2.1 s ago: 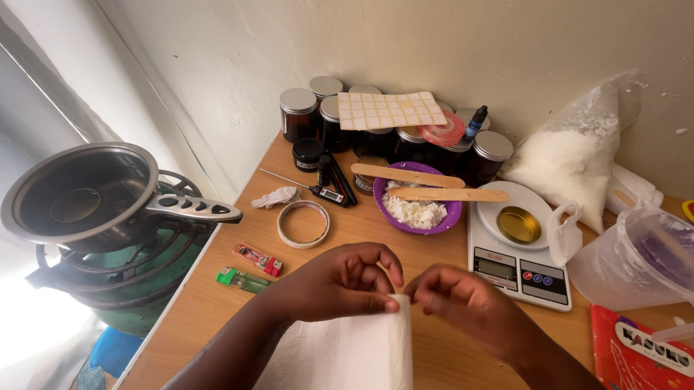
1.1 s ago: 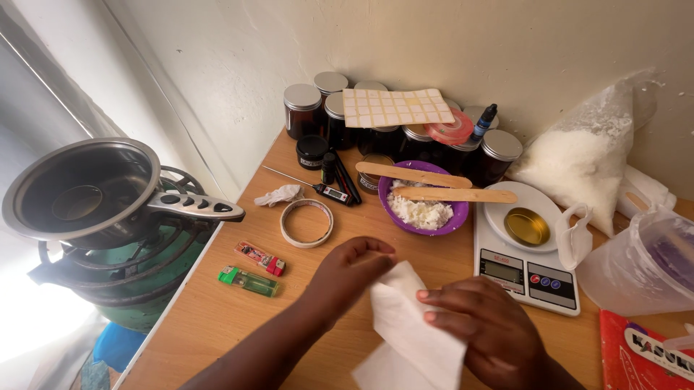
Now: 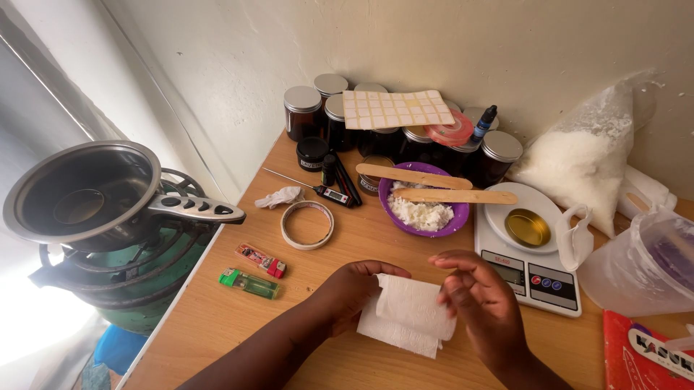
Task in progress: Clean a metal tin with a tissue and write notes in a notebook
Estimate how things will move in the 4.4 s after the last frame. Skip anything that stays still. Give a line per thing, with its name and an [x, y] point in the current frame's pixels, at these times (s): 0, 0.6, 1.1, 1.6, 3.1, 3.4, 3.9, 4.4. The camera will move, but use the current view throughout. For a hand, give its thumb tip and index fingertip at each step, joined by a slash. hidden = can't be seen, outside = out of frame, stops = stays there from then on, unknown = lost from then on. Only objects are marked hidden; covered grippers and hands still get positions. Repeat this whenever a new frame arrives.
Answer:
white paper tissue: [406, 314] [392, 328] [390, 327] [389, 327] [384, 328] [383, 328] [391, 318] [437, 309]
round gold metal tin: [79, 205] [79, 205] [85, 205] [87, 209] [82, 157] [91, 161] [169, 144] [430, 260]
left hand: [388, 285]/[405, 278] [286, 234]/[300, 221] [103, 201]/[87, 225] [59, 194]/[52, 211] [49, 145]/[49, 158] [60, 138]/[54, 142] [149, 142]/[152, 158] [402, 294]/[417, 279]
right hand: [447, 286]/[432, 267] [405, 301]/[401, 294] [400, 301]/[397, 299] [400, 303]/[398, 299] [392, 302]/[391, 301] [391, 302]/[389, 301] [401, 289]/[396, 291] [454, 271]/[441, 269]

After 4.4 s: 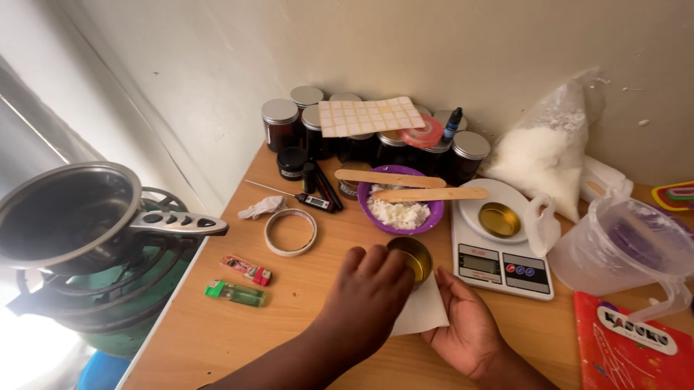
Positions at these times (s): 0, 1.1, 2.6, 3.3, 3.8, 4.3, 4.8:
white paper tissue: [423, 309] [404, 326] [408, 281] [556, 251] [446, 308] [441, 346] [432, 294]
round gold metal tin: [409, 260] [399, 285] [424, 286] [424, 286] [423, 312] [447, 313] [437, 307]
left hand: [386, 295]/[399, 279] [369, 269]/[392, 272] [412, 308]/[412, 273] [396, 298]/[402, 269] [421, 306]/[414, 308] [432, 327]/[435, 334] [426, 312]/[428, 313]
right hand: [437, 270]/[424, 269] [434, 287]/[420, 263] [431, 319]/[405, 275] [642, 277]/[643, 235] [498, 355]/[463, 291] [463, 276]/[422, 288] [453, 273]/[431, 274]

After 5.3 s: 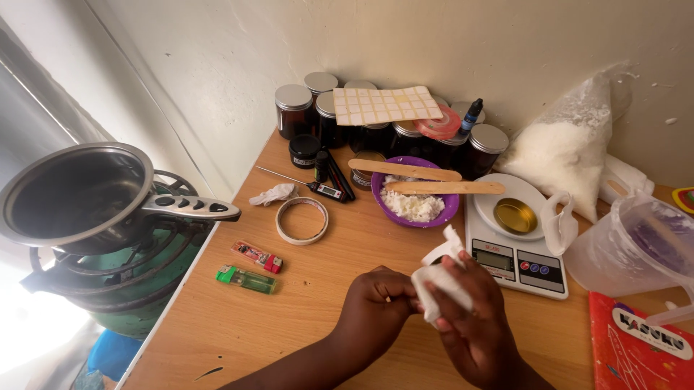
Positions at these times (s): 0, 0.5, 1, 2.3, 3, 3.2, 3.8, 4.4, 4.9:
white paper tissue: [442, 280] [488, 327] [483, 267] [421, 322] [455, 304] [461, 274] [436, 279] [416, 324] [416, 298]
round gold metal tin: [440, 287] [445, 280] [423, 290] [400, 282] [400, 282] [400, 282] [407, 285] [406, 279] [403, 266]
left hand: [426, 301]/[426, 312] [409, 290]/[422, 299] [424, 314]/[437, 266] [445, 373]/[450, 369] [428, 304]/[422, 292] [411, 287]/[398, 241] [419, 322]/[418, 260] [409, 254]/[419, 252] [401, 246]/[414, 247]
right hand: [445, 321]/[429, 283] [463, 274]/[428, 318] [517, 253]/[477, 236] [429, 321]/[432, 335] [469, 299]/[444, 263] [497, 265]/[485, 254] [412, 341]/[413, 322] [411, 349]/[388, 292] [457, 269]/[392, 278]

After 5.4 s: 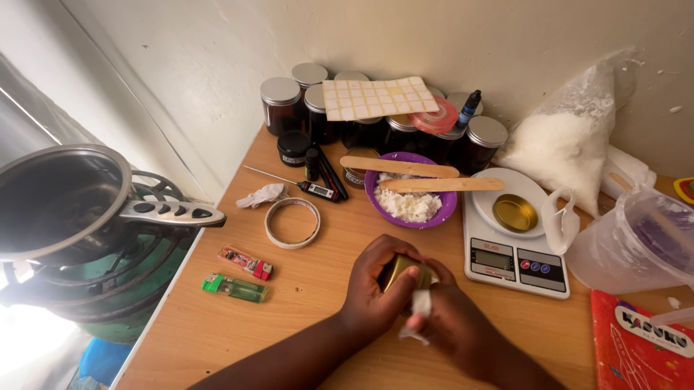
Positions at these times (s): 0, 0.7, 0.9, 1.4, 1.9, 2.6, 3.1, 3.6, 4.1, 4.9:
white paper tissue: [419, 311] [405, 282] [407, 268] [435, 277] [444, 267] [439, 265] [435, 271] [423, 265] [412, 258] [419, 287]
round gold metal tin: [404, 275] [411, 285] [413, 288] [417, 295] [417, 291] [420, 288] [426, 295] [389, 255] [396, 259] [408, 266]
left hand: [414, 271]/[419, 262] [373, 236]/[390, 249] [381, 238]/[385, 259] [408, 272]/[410, 268] [428, 272]/[414, 277] [428, 278]/[423, 264] [428, 316]/[422, 260] [372, 231]/[389, 250] [376, 234]/[393, 251] [391, 239]/[413, 258]
right hand: [408, 324]/[405, 328] [436, 343]/[384, 282] [413, 302]/[395, 282] [428, 279]/[425, 281] [447, 283]/[432, 265] [435, 274]/[430, 260] [418, 291]/[422, 290] [454, 309]/[429, 270] [436, 297]/[425, 271] [388, 320]/[391, 271]

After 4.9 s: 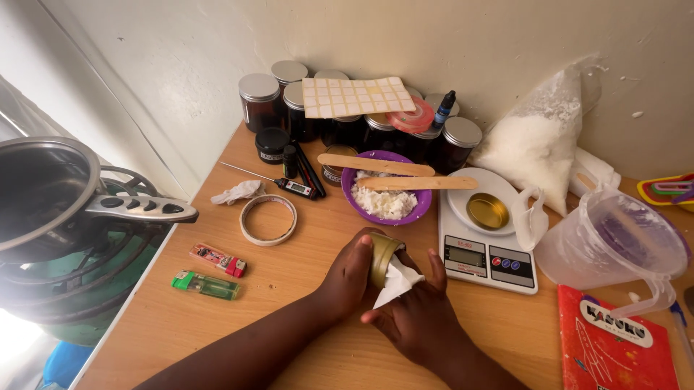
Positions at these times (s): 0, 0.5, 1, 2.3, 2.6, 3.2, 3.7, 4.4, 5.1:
white paper tissue: [397, 282] [437, 251] [396, 250] [395, 242] [376, 248] [410, 289] [435, 256] [407, 286] [404, 271]
round gold metal tin: [384, 259] [370, 249] hidden hidden [399, 271] [410, 263] [386, 273] [380, 314] [380, 314]
left hand: [369, 234]/[391, 253] [356, 230]/[371, 241] [387, 260]/[392, 272] [384, 250]/[388, 252] [400, 282]/[406, 279] [388, 282]/[414, 279] [370, 272]/[375, 277] [384, 251]/[390, 236] [399, 297]/[396, 256]
right hand: [365, 314]/[370, 266] [422, 259]/[429, 242] [407, 278]/[389, 245] [415, 284]/[388, 235] [407, 258]/[390, 246] [434, 235]/[405, 276] [466, 239]/[435, 220] [417, 266]/[395, 246] [434, 290]/[417, 240]

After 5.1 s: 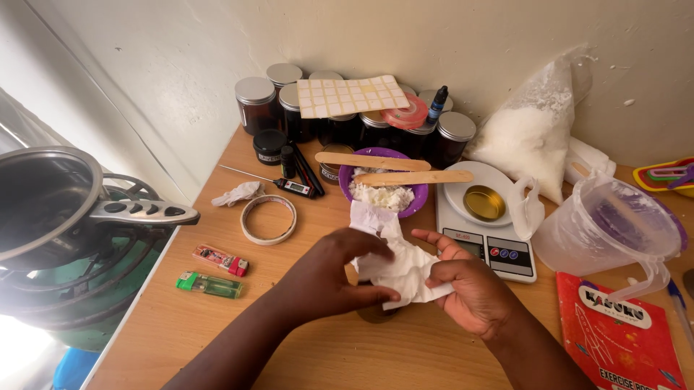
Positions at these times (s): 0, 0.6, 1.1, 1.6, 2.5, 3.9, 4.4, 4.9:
white paper tissue: [399, 263] [385, 269] [416, 262] [377, 277] [388, 255] [427, 235] [408, 258] [385, 288]
round gold metal tin: [375, 304] [375, 304] [375, 304] [375, 304] [375, 304] [382, 289] [368, 262] [362, 267]
left hand: [394, 287]/[390, 248] [363, 230]/[355, 241] [381, 290]/[383, 214] [391, 277]/[348, 285] [381, 260]/[349, 266] [371, 323]/[386, 270] [374, 268]/[382, 232] [374, 262]/[377, 241]
right hand: [430, 281]/[412, 233] [413, 275]/[398, 233] [443, 249]/[418, 211] [486, 220]/[460, 191] [412, 255]/[421, 250] [446, 242]/[445, 220] [400, 304]/[370, 285] [405, 301]/[365, 261]

